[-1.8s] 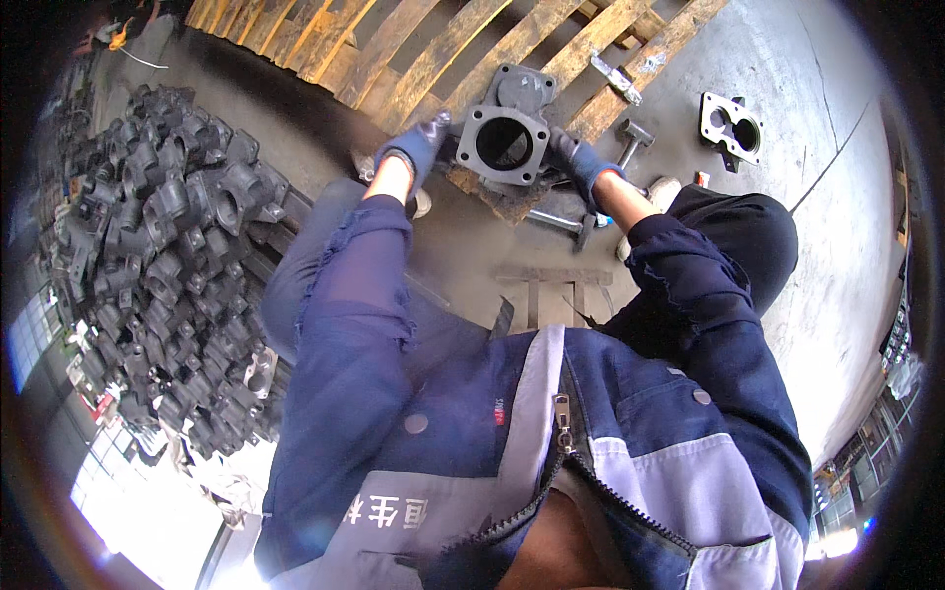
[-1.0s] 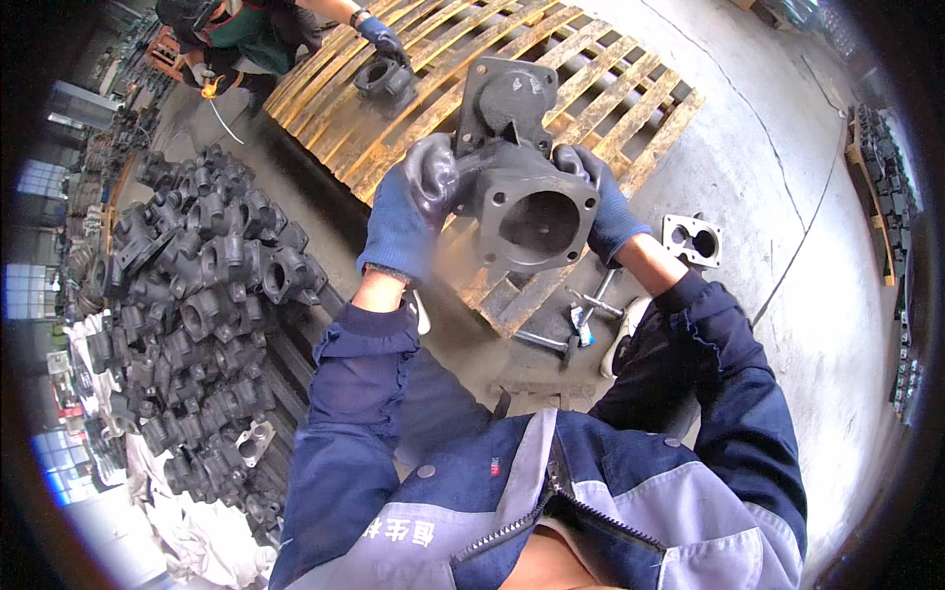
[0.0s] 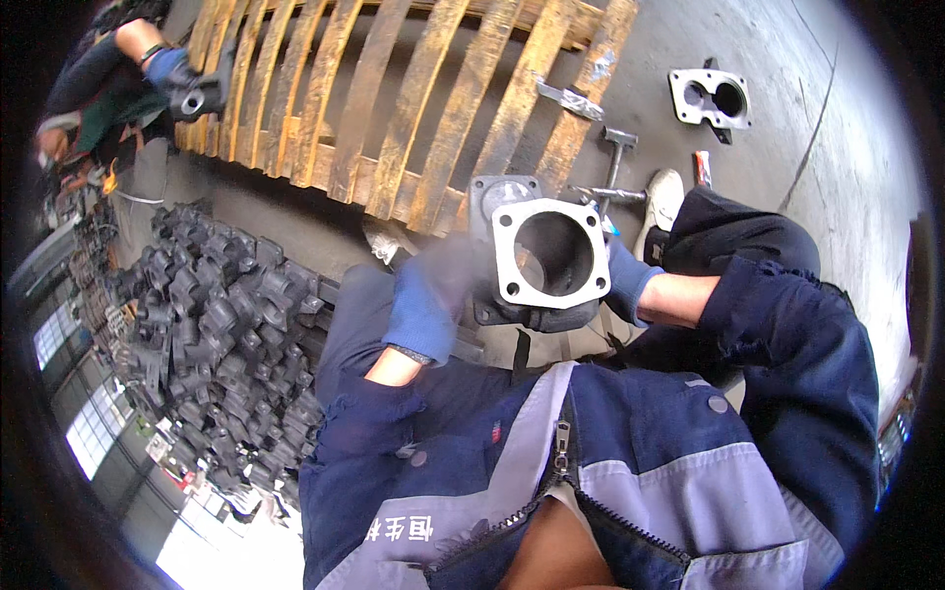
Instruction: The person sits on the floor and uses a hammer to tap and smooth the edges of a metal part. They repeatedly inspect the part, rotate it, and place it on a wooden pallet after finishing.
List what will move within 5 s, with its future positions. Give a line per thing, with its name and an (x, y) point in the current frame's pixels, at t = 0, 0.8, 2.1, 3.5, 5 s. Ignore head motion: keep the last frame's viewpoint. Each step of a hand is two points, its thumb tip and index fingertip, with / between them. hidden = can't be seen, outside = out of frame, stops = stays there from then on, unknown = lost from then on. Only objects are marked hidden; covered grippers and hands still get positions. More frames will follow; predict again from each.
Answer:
dark cast metal flanged housing: (537, 254) (541, 266) (511, 239) (505, 228) (448, 143)
left hand: (464, 256)/(468, 253) (463, 240)/(457, 267) (436, 253)/(430, 234) (424, 219)/(439, 224) (299, 210)/(396, 180)

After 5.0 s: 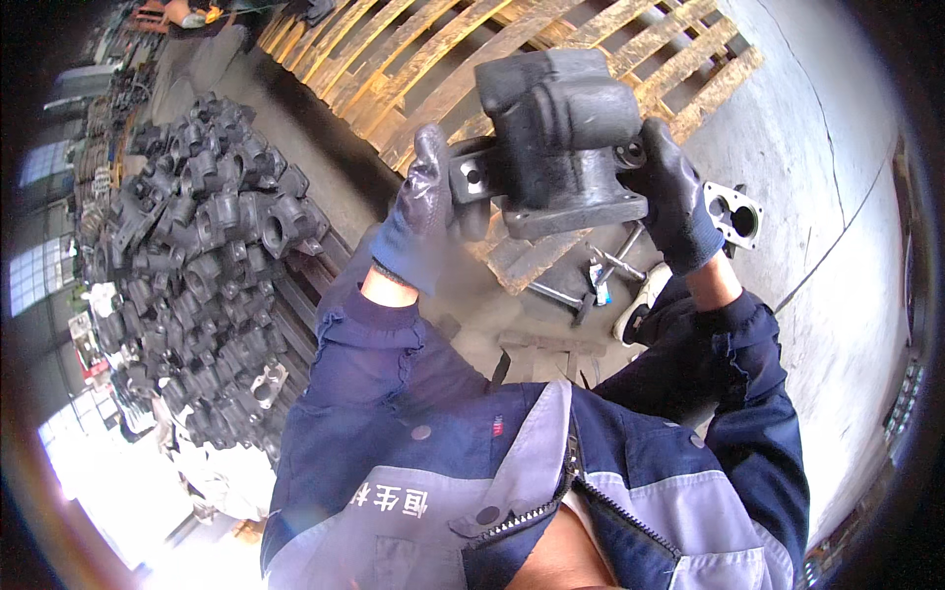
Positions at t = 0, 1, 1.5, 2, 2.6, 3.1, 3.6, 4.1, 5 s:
dark cast metal flanged housing: (558, 145) (472, 147) (491, 161) (526, 163) (533, 182) (552, 227) (540, 239) (540, 217) (532, 218)
left hand: (427, 124)/(499, 152) (421, 97)/(473, 100) (449, 135)/(500, 140) (436, 117)/(497, 123) (444, 130)/(488, 150) (490, 143)/(504, 168) (504, 180)/(504, 201) (553, 266)/(553, 216) (509, 241)/(510, 212)
right hand: (619, 172)/(623, 135) (520, 239)/(563, 160) (523, 269)/(568, 177) (583, 220)/(593, 181) (612, 192)/(588, 199) (612, 198)/(610, 229) (589, 220)/(590, 237) (634, 253)/(631, 255) (639, 233)/(640, 232)

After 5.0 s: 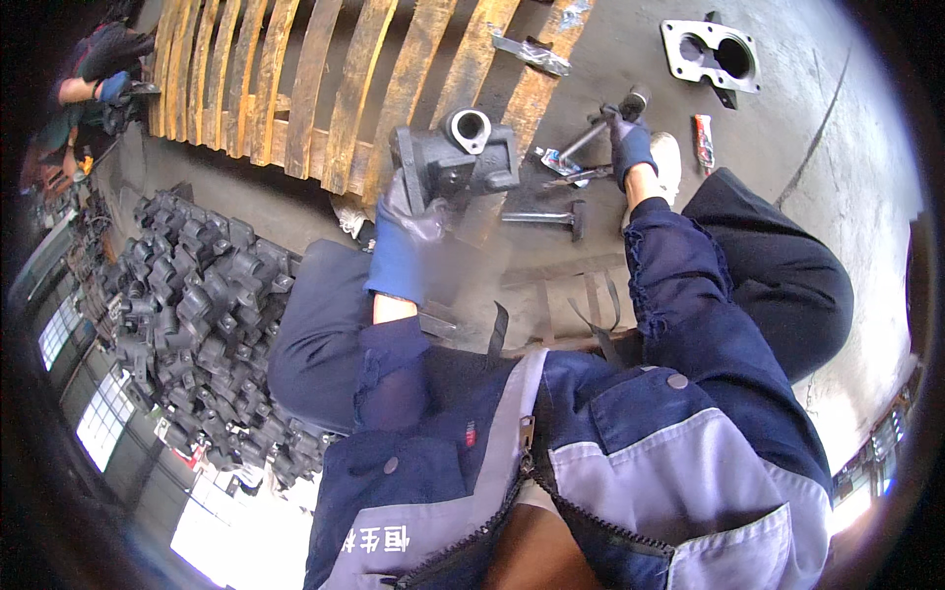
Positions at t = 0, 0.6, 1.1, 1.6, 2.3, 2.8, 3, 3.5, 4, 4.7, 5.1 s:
steel hammer: (608, 121) (536, 205) (515, 177) (506, 178) (505, 157) (519, 129) (508, 129) (547, 132) (522, 147) (605, 100) (562, 65)
left hand: (439, 198)/(427, 165) (436, 196)/(421, 161) (436, 186)/(421, 151) (430, 181)/(425, 144) (434, 183)/(425, 147) (437, 198)/(421, 163) (438, 201)/(421, 165) (434, 191)/(424, 157) (438, 191)/(423, 150) (438, 187)/(422, 147) (459, 173)/(449, 128)
right hand: (610, 109)/(613, 107) (527, 189)/(517, 209) (519, 171)/(513, 192) (508, 172)/(506, 176) (517, 166)/(511, 177) (488, 155)/(521, 134) (483, 165)/(515, 141) (535, 144)/(530, 158) (518, 163)/(511, 167) (549, 97)/(540, 91) (516, 36)/(505, 57)

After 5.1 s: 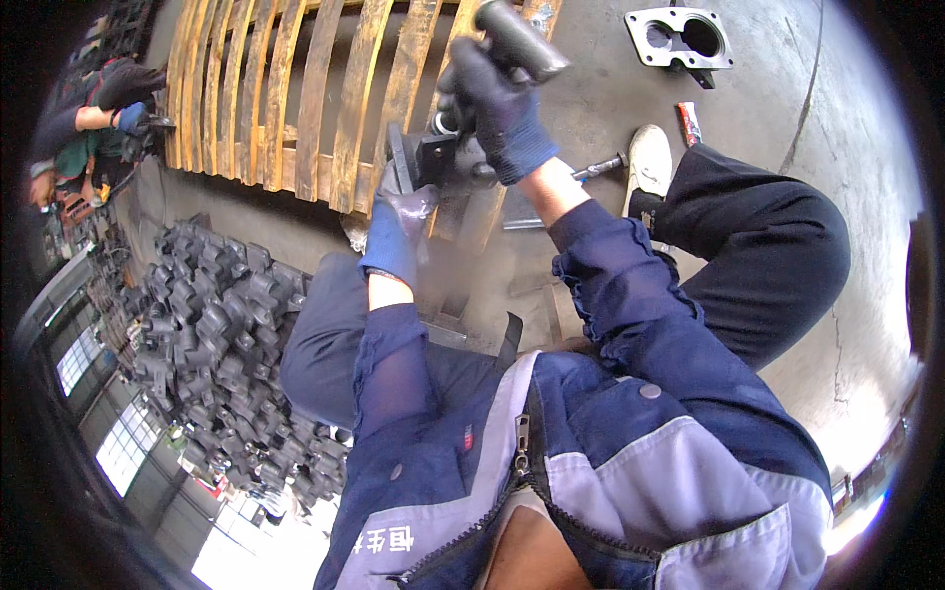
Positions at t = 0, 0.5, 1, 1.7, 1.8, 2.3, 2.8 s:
dark cast metal flanged housing: (437, 156) (440, 153) (441, 159) (419, 164) (391, 138) (197, 109) (163, 161)
steel hammer: (505, 56) (514, 59) (574, 79) (597, 132) stops
left hand: (452, 178)/(441, 140) (443, 182)/(441, 139) (435, 195)/(425, 164) (423, 172)/(411, 154) (390, 151)/(381, 139) (229, 106)/(203, 107) (276, 223)/(274, 206)
right hand: (470, 42)/(467, 62) (455, 55)/(451, 71) (551, 79)/(553, 93) outside (695, 7)/outside (662, 43)/(641, 22) (640, 37)/(614, 16)

